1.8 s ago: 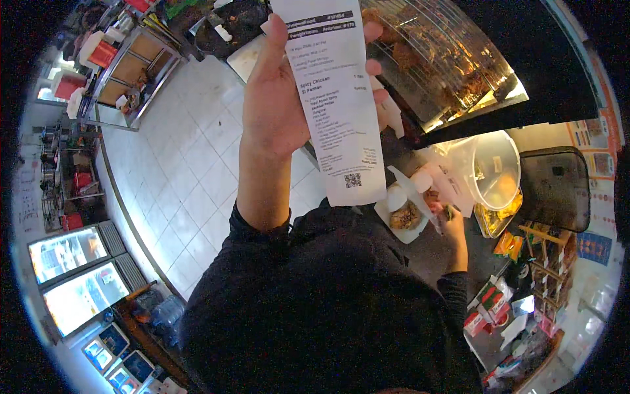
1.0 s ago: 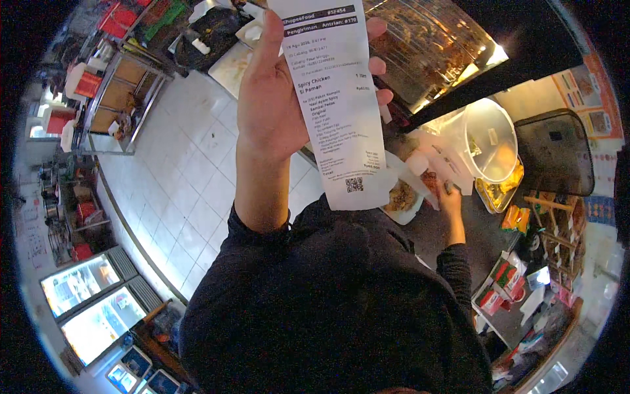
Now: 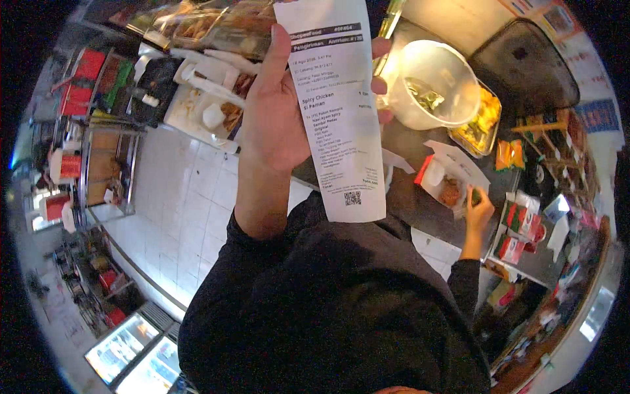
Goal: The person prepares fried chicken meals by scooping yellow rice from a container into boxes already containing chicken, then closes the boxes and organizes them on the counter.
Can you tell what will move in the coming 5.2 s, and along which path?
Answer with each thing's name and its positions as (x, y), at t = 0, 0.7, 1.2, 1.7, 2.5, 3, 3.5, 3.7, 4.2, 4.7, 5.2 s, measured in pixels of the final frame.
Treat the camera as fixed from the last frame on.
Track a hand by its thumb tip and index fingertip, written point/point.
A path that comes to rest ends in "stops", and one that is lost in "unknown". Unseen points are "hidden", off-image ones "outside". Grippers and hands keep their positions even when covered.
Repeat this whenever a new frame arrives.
short order receipt: (338, 110) (443, 140) (467, 200) (471, 143) (467, 152) (497, 137) (456, 149) (450, 153) stops
yellow-green scoop: hidden hidden (484, 119) (484, 119) (484, 119) (472, 113) (501, 122) (492, 122) (490, 121) (459, 118) (467, 114)
small packet of greens: (474, 197) (446, 187) stops
left hand: (272, 31)/(358, 20) (387, 61)/(434, 64) (453, 155)/(452, 122) (467, 151)/(463, 138) (459, 162)/(458, 150) (476, 87)/(499, 108) (470, 128)/(469, 130) (464, 125)/(460, 121) (447, 124)/(446, 127) stops
right hand: (469, 195)/(472, 190) (493, 101)/(511, 84) (552, 112)/(557, 103) (567, 113)/(567, 104) (478, 138)/(479, 138) (471, 129)/(472, 127) (489, 138)/(490, 137) (479, 140)/(482, 136) (477, 138)/(482, 132) (461, 137)/(460, 132) (464, 127)/(462, 130)

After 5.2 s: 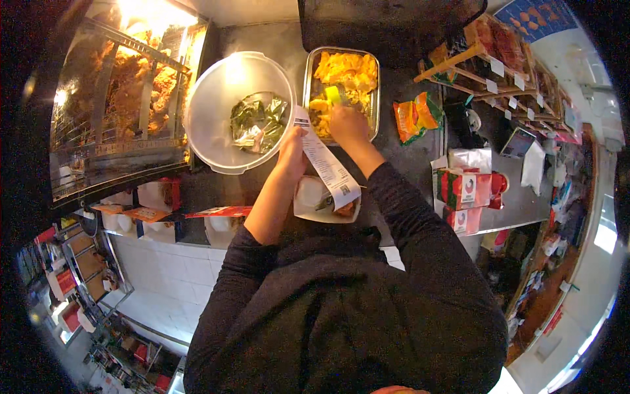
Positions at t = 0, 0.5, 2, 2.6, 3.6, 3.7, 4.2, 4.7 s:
short order receipt: (326, 161) (320, 158) (263, 229) (397, 209) (396, 196) stops
white and red chicken meal box with logo: (325, 202) (325, 202) (325, 202) (325, 202) (325, 202) (341, 202) (322, 190) (322, 189)
yellow-green scoop: (334, 96) (326, 129) (354, 130) (338, 117) stops
left hand: (306, 131)/(311, 130) (308, 127)/(315, 128) (233, 196)/(270, 178) (378, 187)/(377, 166) (380, 228)/(386, 214) (351, 179)/(349, 164) (305, 198)/(293, 187) (297, 188)/(296, 184)
right hand: (336, 113)/(337, 115) (331, 147)/(336, 145) (367, 181)/(373, 170) (403, 208)/(405, 201) (404, 199)/(402, 185) (390, 194)/(394, 176) (346, 197)/(351, 186) (352, 191)/(351, 189)

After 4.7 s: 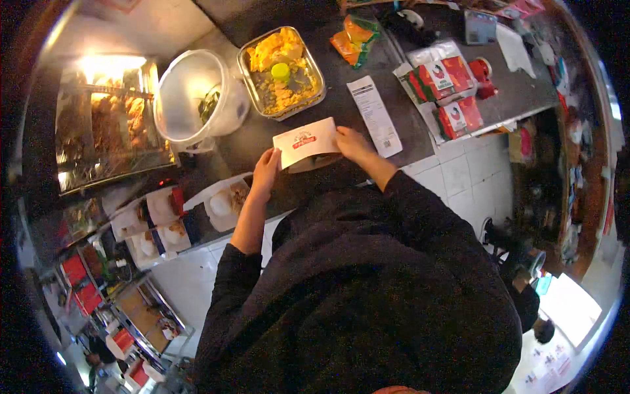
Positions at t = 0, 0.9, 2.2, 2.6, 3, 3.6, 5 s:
white and red chicken meal box with logo: (306, 144) (305, 144) (303, 168) (339, 141) (380, 83) (372, 131) (372, 131)
open chicken and rice box: (226, 204) (226, 204) (226, 204) (226, 204) (226, 204) (226, 204) (323, 156)
left hand: (279, 150)/(281, 150) (295, 167)/(306, 145) (325, 172)/(293, 163) (358, 146)/(320, 131) (389, 110)/(366, 66) (323, 166)/(296, 153) (211, 194)/(194, 190)
right hand: (333, 133)/(335, 134) (323, 167)/(306, 154) (484, 99)/(478, 102) (487, 93)/(482, 97) (395, 99)/(394, 111) (391, 191)/(391, 194) (360, 146)/(369, 137)

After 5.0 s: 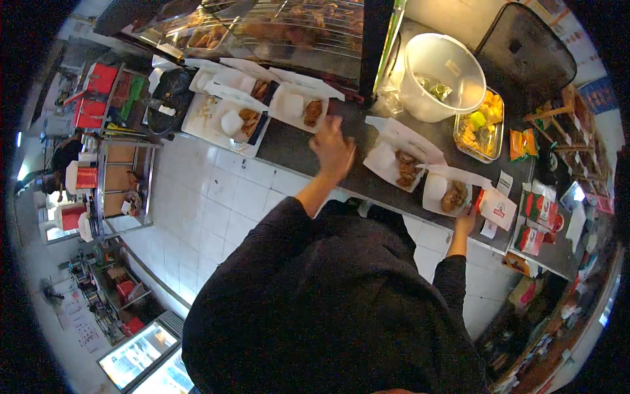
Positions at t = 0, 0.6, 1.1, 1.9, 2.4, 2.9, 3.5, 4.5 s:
open chicken and rice box: (299, 106) (307, 108) (342, 129) (338, 137) (374, 144) stops
open chicken and rice box: (238, 122) (238, 122) (238, 122) (238, 122) (239, 115) (297, 127) (311, 133) (318, 154)
open chicken and rice box: hidden hidden (204, 76) (204, 76) (204, 76) (204, 76) (204, 76) (249, 84)
long order receipt: (233, 80) (233, 80) (233, 80) (233, 80) (233, 80) (233, 80) (257, 82) (303, 101)
left hand: (357, 140)/(347, 122) (329, 127)/(326, 122) (315, 130)/(311, 118) (309, 133)/(314, 121) (254, 111)/(253, 106) (275, 119)/(277, 111) (259, 93)/(256, 93) (275, 101)/(275, 98)
right hand: (463, 208)/(470, 207) (465, 208)/(468, 203) (359, 151)/(375, 146) (364, 157)/(368, 157) (319, 141)/(328, 138) (324, 131)/(331, 132) (320, 159)/(318, 152) (326, 178)/(319, 172)

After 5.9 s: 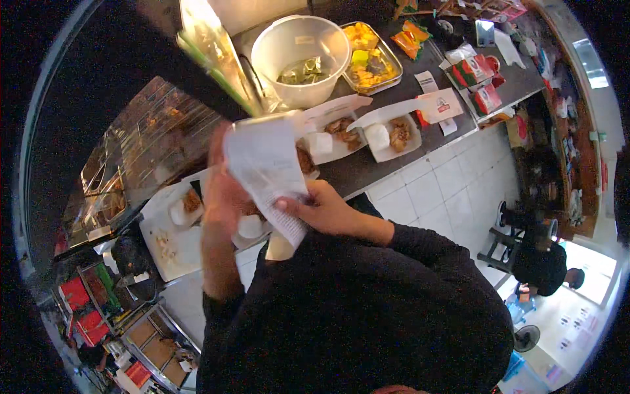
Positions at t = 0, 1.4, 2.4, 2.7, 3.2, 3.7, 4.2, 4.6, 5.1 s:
long order receipt: (268, 177) (227, 217) (214, 306) (202, 298) (191, 269) (299, 160) (364, 81) (390, 158) (401, 191)
small packet of greens: hidden (317, 78) (312, 127) (181, 188) (185, 194) (188, 200) stops
left hand: (242, 179)/(247, 155) (153, 281)/(147, 199) (170, 343)/(163, 306) (153, 326)/(148, 285) (133, 301)/(133, 258) (224, 140)/(311, 108) (320, 34)/(345, 30) (340, 155)/(320, 118) (348, 231)/(319, 169)
right hand: (280, 208)/(277, 204) (289, 90)/(284, 86) (315, 98)/(293, 109) (195, 182)/(191, 171) (234, 183)/(223, 177) (412, 118)/(410, 115) (465, 20)/(464, 17) (452, 8)/(452, 6) (467, 13)/(468, 9)

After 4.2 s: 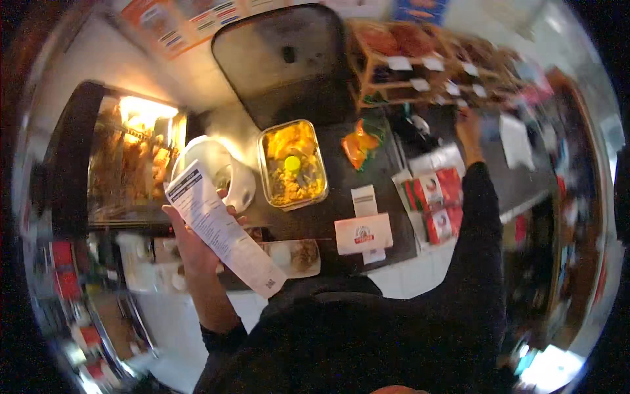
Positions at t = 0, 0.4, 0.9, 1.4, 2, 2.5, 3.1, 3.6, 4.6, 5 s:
long order receipt: (222, 231) (218, 304) (218, 329) (191, 326) (129, 323) (117, 316) (165, 272) (219, 229) (136, 311) (133, 328)
dark sauce packet: hidden hidden hidden (309, 208) (169, 251) hidden hidden hidden hidden hidden
clear packets of dark sambal: hidden hidden hidden hidden hidden hidden hidden hidden (356, 189) (196, 282)
left hand: (155, 216)/(200, 188) (151, 305)/(170, 265) (152, 337)/(163, 297) (137, 330)/(148, 299) (102, 322)/(103, 296) (93, 310)/(91, 290) (137, 265)/(151, 239) (157, 216)/(203, 178) (100, 323)/(102, 288) (105, 338)/(105, 313)
right hand: (451, 110)/(452, 106) (450, 88)/(453, 85) (465, 96)/(467, 91) (327, 208)/(328, 203) (165, 251)/(163, 247) (132, 282)/(131, 269) (200, 295)/(198, 288) (402, 92)/(408, 88) (369, 178)/(353, 175) (194, 275)/(190, 275)

